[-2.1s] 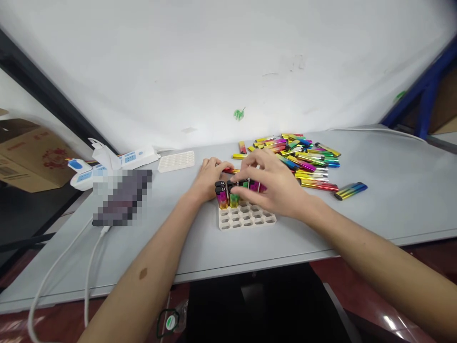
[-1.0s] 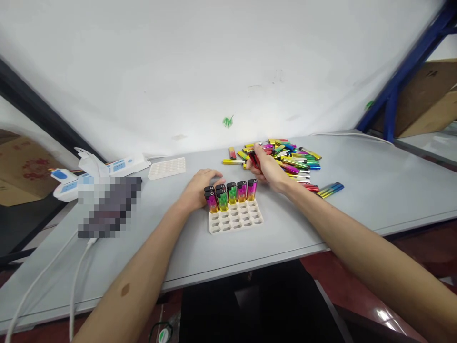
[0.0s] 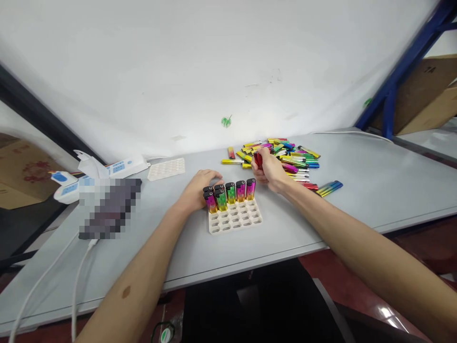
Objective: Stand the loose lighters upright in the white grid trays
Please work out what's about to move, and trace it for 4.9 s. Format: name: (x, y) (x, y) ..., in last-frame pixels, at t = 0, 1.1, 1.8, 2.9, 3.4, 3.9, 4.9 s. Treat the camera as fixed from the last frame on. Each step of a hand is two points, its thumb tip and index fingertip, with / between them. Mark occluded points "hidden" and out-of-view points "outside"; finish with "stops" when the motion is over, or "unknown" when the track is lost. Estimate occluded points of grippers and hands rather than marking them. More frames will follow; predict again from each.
red and gold lighter: (258, 161) (232, 197) stops
blue and gold lighter: (328, 189) (328, 189) (328, 189) (332, 192) (288, 163) (264, 161) (257, 171)
left hand: (222, 181)/(222, 181) (222, 192)/(222, 186) (222, 194)/(223, 184) (216, 195)/(222, 182) stops
right hand: (256, 147)/(258, 166) (229, 195)/(235, 186) (226, 196)/(232, 190) (334, 195)/(327, 189) (286, 159)/(284, 163) (258, 150)/(255, 160) (248, 151)/(249, 167)

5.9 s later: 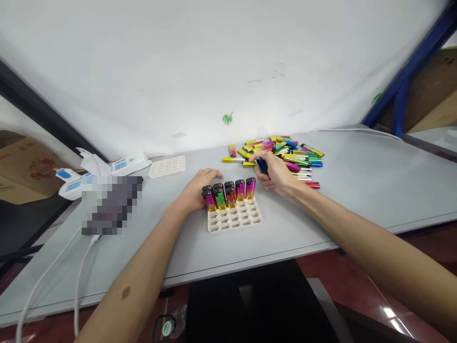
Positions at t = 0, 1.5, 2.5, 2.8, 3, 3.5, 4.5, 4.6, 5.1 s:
blue and gold lighter: (262, 166) (242, 194) stops
red and gold lighter: (309, 184) (309, 184) (304, 185) (304, 171) (285, 142) (260, 165) (266, 164) (267, 164) (261, 166)
right hand: (256, 156)/(250, 160) (240, 194)/(246, 184) (312, 191)/(313, 188) (303, 168)/(306, 169) (280, 134)/(285, 138) (254, 154)/(257, 162) (263, 148)/(265, 167) (264, 148)/(266, 167) (256, 151)/(249, 166)

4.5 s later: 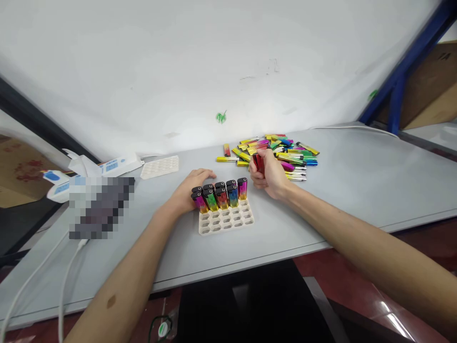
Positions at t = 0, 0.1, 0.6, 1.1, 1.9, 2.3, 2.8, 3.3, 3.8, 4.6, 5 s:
red and gold lighter: (259, 164) (260, 164) (254, 166) (256, 164) (243, 195) stops
blue and gold lighter: hidden hidden hidden hidden hidden hidden (274, 168) (272, 157) (257, 162) (262, 170) (263, 166)
left hand: (211, 194)/(217, 180) (210, 194)/(217, 180) (210, 196)/(217, 181) (209, 196)/(217, 180) (217, 185)/(218, 182) (218, 186)/(219, 182) (217, 185)/(219, 182) (217, 185)/(219, 182) (215, 188)/(219, 182) (217, 186)/(218, 181) (213, 194)/(218, 181)
right hand: (256, 147)/(259, 167) (257, 147)/(259, 167) (249, 151)/(243, 166) (254, 148)/(259, 158) (244, 194)/(247, 186) (246, 187)/(251, 187) (264, 169)/(269, 165) (267, 161)/(267, 156) (254, 151)/(256, 161) (249, 154)/(248, 172) (252, 149)/(257, 172)

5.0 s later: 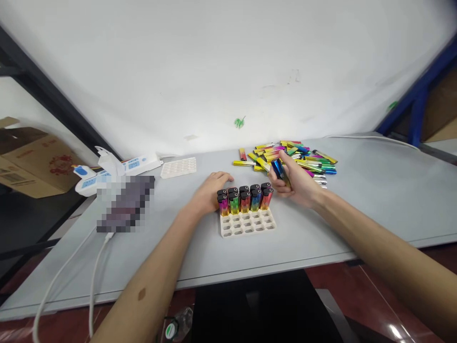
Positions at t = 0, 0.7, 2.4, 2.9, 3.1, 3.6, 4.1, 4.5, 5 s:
blue and gold lighter: (281, 171) (285, 170) (225, 208) stops
red and gold lighter: hidden hidden (284, 177) (283, 175) (282, 176) (275, 174) (271, 171) (283, 166) (283, 167)
left hand: (229, 196)/(234, 184) (227, 197)/(234, 183) (233, 190)/(235, 184) (233, 186)/(233, 183) (231, 189)/(233, 183) (230, 189)/(233, 182) (228, 195)/(232, 182) stops
right hand: (274, 154)/(277, 177) (279, 155)/(286, 174) (234, 195)/(232, 191) (283, 178)/(284, 173) (284, 180)/(284, 175) (279, 175)/(276, 175) (271, 156)/(272, 167) (277, 149)/(270, 158) (279, 149)/(283, 173)

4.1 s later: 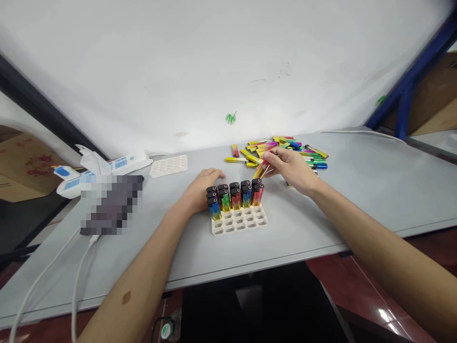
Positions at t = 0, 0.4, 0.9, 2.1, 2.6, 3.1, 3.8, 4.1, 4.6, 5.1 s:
red and gold lighter: (263, 168) (274, 162) (275, 163) (273, 167) (265, 157) (226, 206) stops
magenta and gold lighter: (288, 169) (288, 169) (288, 169) (288, 169) (288, 169) (288, 169) (288, 169) (296, 168) (302, 166) (277, 156)
right hand: (262, 152)/(263, 163) (268, 145)/(262, 154) (270, 145)/(274, 169) (269, 146)/(266, 169) (263, 153)/(267, 156) (223, 208)/(225, 199) (225, 207)/(232, 205) (281, 167)/(283, 166) (295, 169)/(303, 165) (276, 149)/(273, 158)

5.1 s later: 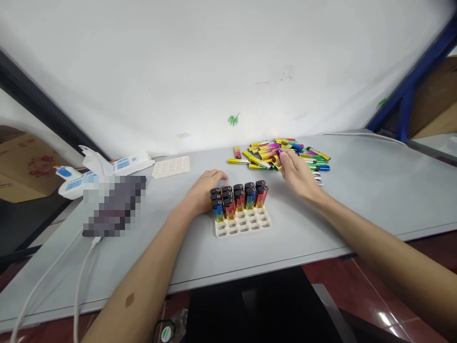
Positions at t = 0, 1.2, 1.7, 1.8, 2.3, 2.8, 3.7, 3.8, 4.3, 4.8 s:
magenta and gold lighter: (280, 157) (281, 172) (277, 174) (277, 174) (256, 192) (241, 205) stops
silver and gold lighter: (315, 184) (315, 184) (315, 184) (315, 184) (315, 184) (315, 184) (315, 184) (308, 183) (295, 187) (281, 163)
right hand: (279, 151)/(276, 160) (277, 160)/(282, 176) (273, 159)/(270, 174) (268, 163)/(272, 175) (256, 195)/(261, 180) (241, 209)/(243, 204) (284, 185)/(281, 182) (307, 184)/(305, 179) (309, 192)/(300, 188) (279, 139)/(275, 150)

